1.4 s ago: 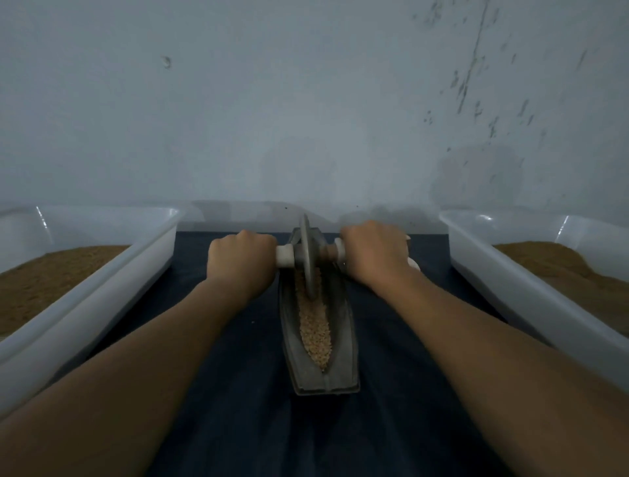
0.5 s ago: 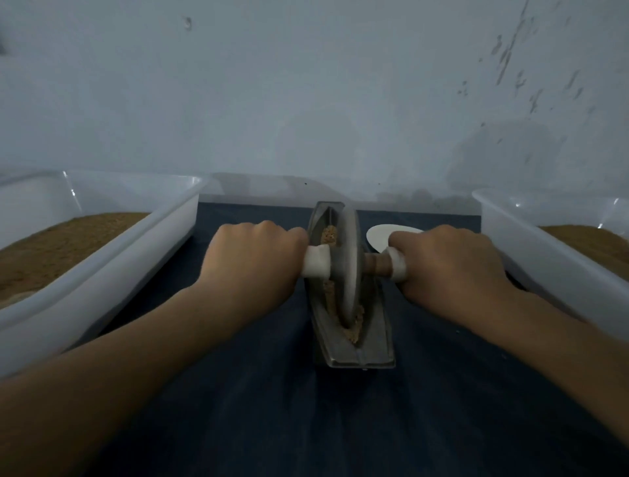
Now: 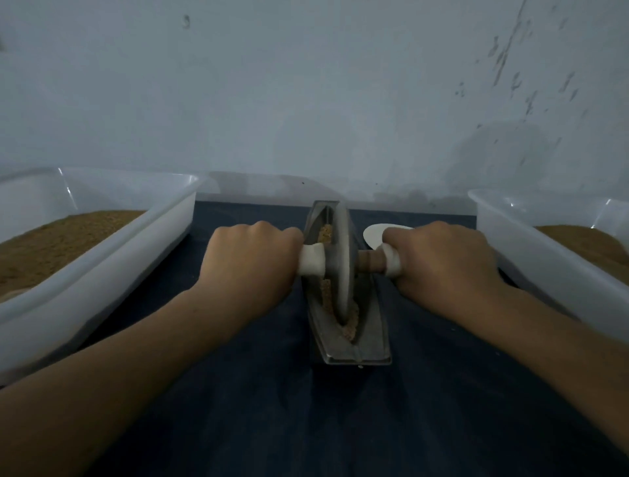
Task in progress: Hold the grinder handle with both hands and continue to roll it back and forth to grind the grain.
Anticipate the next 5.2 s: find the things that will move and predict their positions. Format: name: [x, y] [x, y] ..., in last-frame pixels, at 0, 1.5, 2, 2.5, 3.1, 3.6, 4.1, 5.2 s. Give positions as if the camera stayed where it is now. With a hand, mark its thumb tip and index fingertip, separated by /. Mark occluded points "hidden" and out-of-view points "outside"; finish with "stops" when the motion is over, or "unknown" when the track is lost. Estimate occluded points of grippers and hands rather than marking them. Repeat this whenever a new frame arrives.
metal grinding wheel with wooden handle: [343, 261] [342, 257] [340, 249] [331, 240] [341, 246] [337, 246] [341, 238] [339, 248]
left hand: [267, 269]/[273, 256] [278, 263]/[278, 248] [285, 256]/[281, 241] [283, 244]/[277, 238] [274, 250]/[274, 241] [280, 243]/[277, 239] [284, 235]/[282, 231] [282, 247]/[280, 242]
right hand: [403, 266]/[406, 256] [395, 269]/[402, 257] [389, 258]/[395, 251] [383, 246]/[384, 239] [383, 254]/[388, 248] [383, 252]/[386, 245] [381, 250]/[384, 245] [382, 258]/[384, 252]

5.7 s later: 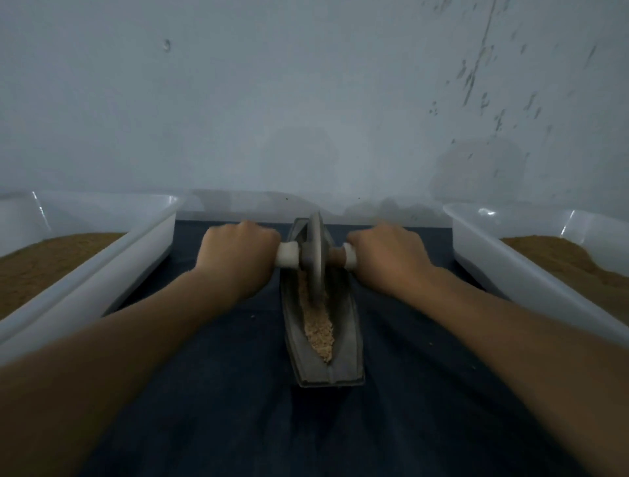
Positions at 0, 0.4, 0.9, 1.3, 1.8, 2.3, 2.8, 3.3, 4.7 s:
metal grinding wheel with wooden handle: [316, 256] [309, 245] [318, 248] [321, 261] [314, 274] [315, 269] [318, 279] [320, 278] [321, 259]
left hand: [265, 263]/[262, 257] [264, 249]/[261, 248] [267, 242]/[268, 243] [267, 256]/[264, 255] [260, 276]/[258, 272] [255, 277]/[257, 274] [256, 281]/[257, 274] [250, 284]/[253, 276] [271, 250]/[273, 246]
right hand: [358, 267]/[358, 260] [346, 247]/[349, 242] [351, 252]/[353, 247] [359, 266]/[363, 262] [364, 269]/[364, 262] [362, 274]/[364, 268] [367, 278]/[368, 269] [373, 276]/[377, 272] [361, 265]/[363, 263]

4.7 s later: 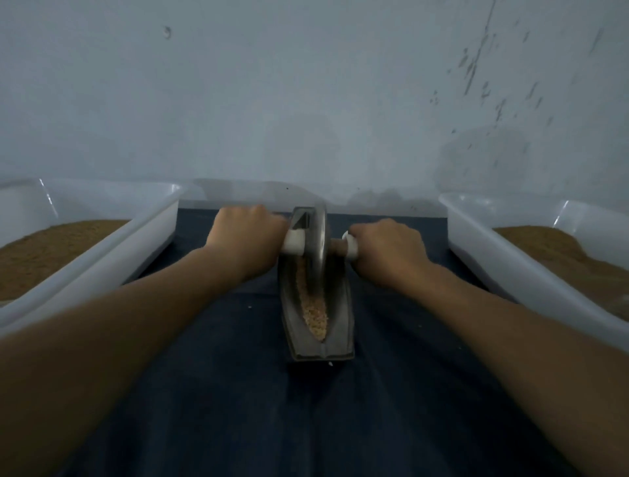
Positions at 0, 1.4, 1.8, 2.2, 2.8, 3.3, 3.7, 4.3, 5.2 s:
metal grinding wheel with wooden handle: [318, 245] [313, 246] [318, 273] [314, 257] [315, 269] [318, 269] [316, 238] [314, 248] [314, 232]
left hand: [270, 236]/[272, 232] [262, 249]/[261, 242] [247, 276]/[248, 264] [262, 257]/[261, 249] [248, 275]/[242, 264] [247, 270]/[249, 260] [264, 239]/[264, 234] [261, 254]/[261, 248] [267, 230]/[267, 228]
right hand: [356, 251]/[359, 250] [351, 247]/[357, 246] [375, 278]/[381, 265] [366, 265]/[368, 259] [374, 269]/[381, 267] [371, 269]/[377, 265] [356, 248]/[355, 246] [360, 258]/[363, 253] [346, 237]/[347, 233]

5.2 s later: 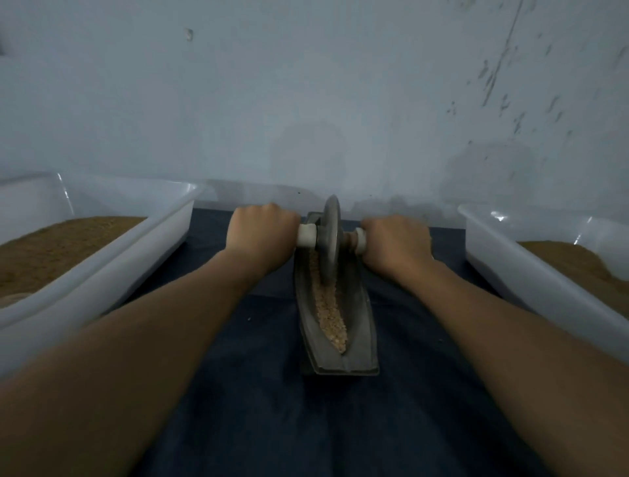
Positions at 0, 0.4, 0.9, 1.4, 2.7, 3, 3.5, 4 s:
metal grinding wheel with wooden handle: [331, 238] [325, 255] [325, 270] [335, 273] [337, 244] [334, 265] [333, 274] [338, 275]
left hand: [283, 234]/[284, 231] [268, 262]/[267, 259] [265, 267]/[263, 263] [268, 276]/[268, 268] [282, 239]/[281, 236] [260, 269]/[260, 265] [261, 275]/[261, 270] [261, 275]/[264, 266]
right hand: [363, 244]/[365, 240] [371, 259]/[373, 252] [377, 262]/[380, 258] [392, 272]/[394, 269] [374, 255]/[376, 251] [387, 272]/[390, 266] [392, 286]/[395, 275] [395, 285]/[402, 276]

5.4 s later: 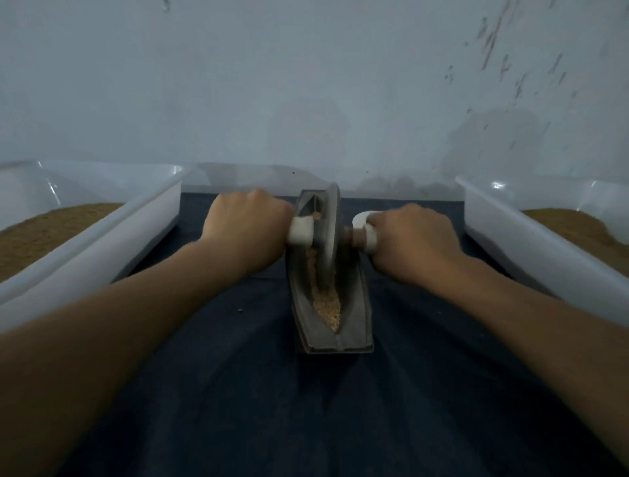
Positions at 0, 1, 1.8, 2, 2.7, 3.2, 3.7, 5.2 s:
metal grinding wheel with wooden handle: [330, 234] [318, 228] [324, 221] [320, 220] [324, 247] [327, 250] [326, 250] [325, 238]
left hand: [270, 230]/[271, 227] [271, 231]/[271, 229] [270, 222]/[271, 218] [272, 220]/[274, 217] [260, 249]/[262, 242] [258, 252]/[256, 247] [260, 253]/[259, 245] [267, 244]/[265, 237]
right hand: [376, 248]/[381, 242] [369, 234]/[364, 228] [365, 232]/[367, 229] [362, 228]/[362, 221] [381, 250]/[385, 243] [386, 255]/[390, 244] [385, 248]/[388, 242] [378, 244]/[377, 236]

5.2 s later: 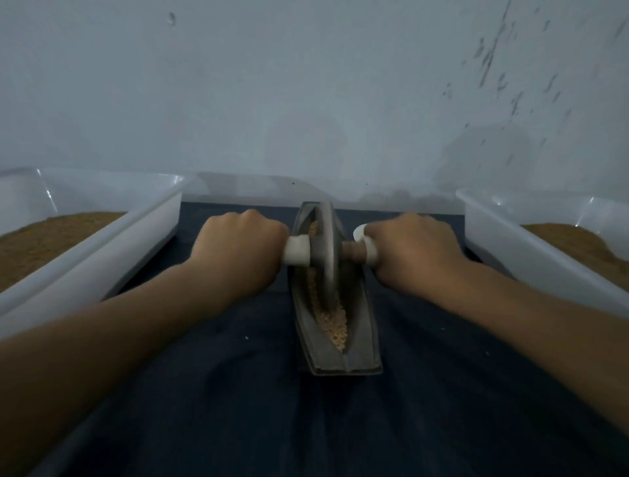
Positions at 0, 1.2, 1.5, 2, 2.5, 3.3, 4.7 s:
metal grinding wheel with wooden handle: [327, 251] [329, 267] [328, 232] [319, 228] [320, 230] [332, 265] [326, 258]
left hand: [268, 256]/[266, 249] [245, 279]/[243, 268] [268, 233]/[266, 232] [268, 228]/[265, 227] [268, 235]/[266, 237] [256, 262]/[257, 256] [265, 260]/[261, 254]
right hand: [380, 257]/[380, 250] [405, 261]/[401, 251] [374, 244]/[378, 237] [369, 228]/[369, 225] [370, 232]/[370, 230] [392, 266]/[399, 257] [393, 265]/[395, 254]

